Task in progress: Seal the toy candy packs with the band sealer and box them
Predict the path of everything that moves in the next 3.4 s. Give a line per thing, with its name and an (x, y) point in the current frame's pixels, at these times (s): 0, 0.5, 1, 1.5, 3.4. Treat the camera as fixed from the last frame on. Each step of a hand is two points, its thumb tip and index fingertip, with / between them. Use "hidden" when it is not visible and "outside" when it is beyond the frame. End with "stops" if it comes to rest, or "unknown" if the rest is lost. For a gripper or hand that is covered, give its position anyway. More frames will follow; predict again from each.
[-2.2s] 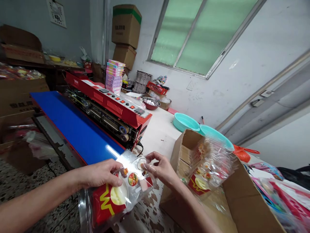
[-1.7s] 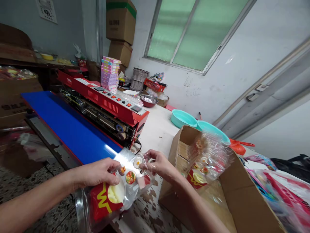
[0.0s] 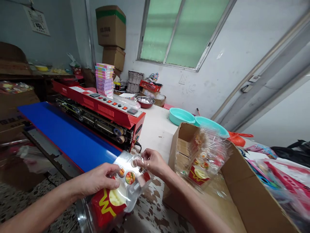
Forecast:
toy fries candy pack: (117, 190) (117, 182) (114, 187) (110, 181) hidden
left hand: (120, 186)/(126, 182) (117, 178)/(123, 169) (125, 143)/(125, 146) (126, 140)/(123, 143) (110, 149)/(109, 147)
right hand: (134, 162)/(142, 159) (145, 150)/(148, 156) (135, 150)/(139, 154) (134, 150)/(139, 149) (219, 158)/(226, 160)

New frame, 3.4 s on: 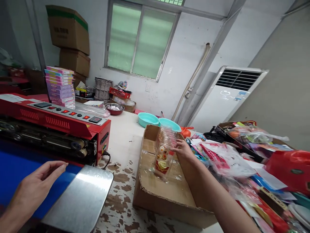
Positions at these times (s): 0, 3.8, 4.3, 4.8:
bunch of toy candy packs: (165, 153) (163, 138) (165, 137) (163, 156)
left hand: (65, 167)/(64, 164) (166, 154)/(154, 140) (171, 154)/(156, 141) (164, 172)/(157, 158)

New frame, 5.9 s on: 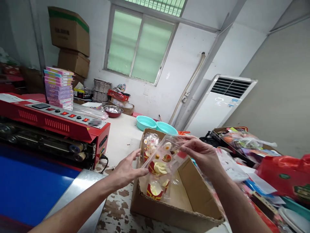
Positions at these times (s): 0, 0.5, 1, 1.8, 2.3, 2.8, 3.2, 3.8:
toy fries candy pack: (162, 160) (94, 190) (59, 216) (59, 218) (65, 218) (67, 217) (72, 214) (79, 208)
tiny burger candy: hidden hidden (67, 191) hidden hidden hidden hidden (84, 188)
left hand: (148, 170)/(141, 149) (102, 184)/(108, 176) (75, 203)/(86, 188) (90, 187)/(90, 181) (97, 186)/(101, 182) (102, 185)/(105, 180) (96, 177)/(99, 174) outside/(28, 224)
right hand: (182, 147)/(183, 150) (127, 155)/(136, 162) (104, 175)/(103, 174) (98, 184)/(101, 183) (102, 184)/(104, 184) (105, 183)/(106, 184) (107, 182)/(107, 183) (113, 185)/(112, 185)

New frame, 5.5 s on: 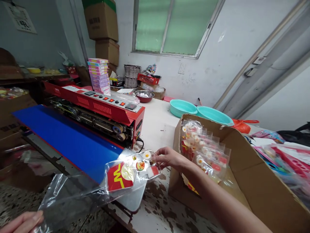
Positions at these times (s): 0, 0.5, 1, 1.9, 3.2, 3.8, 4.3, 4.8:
toy fries candy pack: (131, 172) (129, 169) (123, 171) stops
clear plastic bag: hidden hidden (50, 196) (50, 205) (50, 205) (48, 204) (45, 215) (48, 214)
tiny burger candy: (134, 158) (135, 161) (135, 164) (122, 182) (122, 184) (138, 159) hidden hidden
right hand: (151, 158)/(153, 160) (149, 151)/(150, 152) (138, 162)/(137, 163) (127, 180)/(125, 182) (127, 190)/(122, 188) (141, 159)/(140, 159) (136, 159)/(134, 160) (136, 159)/(138, 146)

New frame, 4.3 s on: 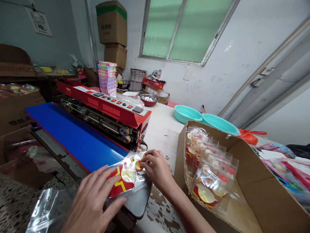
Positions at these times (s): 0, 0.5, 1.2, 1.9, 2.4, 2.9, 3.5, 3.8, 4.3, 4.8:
toy fries candy pack: (128, 174) (129, 173) (130, 175) (130, 177) (131, 179) (132, 178) (116, 203) (118, 201) (125, 205) (129, 199)
tiny burger candy: hidden hidden hidden hidden hidden hidden (114, 183) (114, 185) (117, 190) (119, 191)
left hand: (121, 196)/(121, 177) (124, 196)/(124, 179) (113, 208)/(118, 184) (131, 179)/(134, 172) (133, 181)/(136, 175) (132, 175)/(136, 176) (145, 163)/(143, 166) (143, 158)/(141, 161) (134, 156)/(130, 158) (134, 153)/(130, 156)
right hand: (142, 162)/(140, 163) (142, 162)/(145, 149) (142, 170)/(150, 149) (143, 175)/(149, 155) (145, 176)/(149, 155) (145, 169)/(151, 154) (140, 188)/(139, 170) (143, 172)/(146, 172) (147, 161)/(154, 163) (144, 154)/(151, 157)

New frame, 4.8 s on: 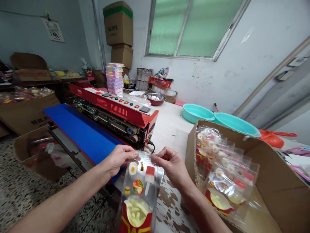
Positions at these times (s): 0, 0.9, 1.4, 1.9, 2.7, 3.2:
toy fries candy pack: (138, 199) (124, 168) (102, 149) hidden hidden hidden
toy fries candy pack: (223, 195) (223, 195) (223, 195) (228, 195) (277, 195) (179, 203)
left hand: (141, 153)/(138, 156) (133, 143)/(130, 140) (109, 128)/(103, 126) unknown
right hand: (152, 155)/(158, 158) (142, 141)/(143, 142) (172, 154)/(171, 153) (245, 193)/(245, 175) (303, 161)/(293, 158) (192, 147)/(190, 147)

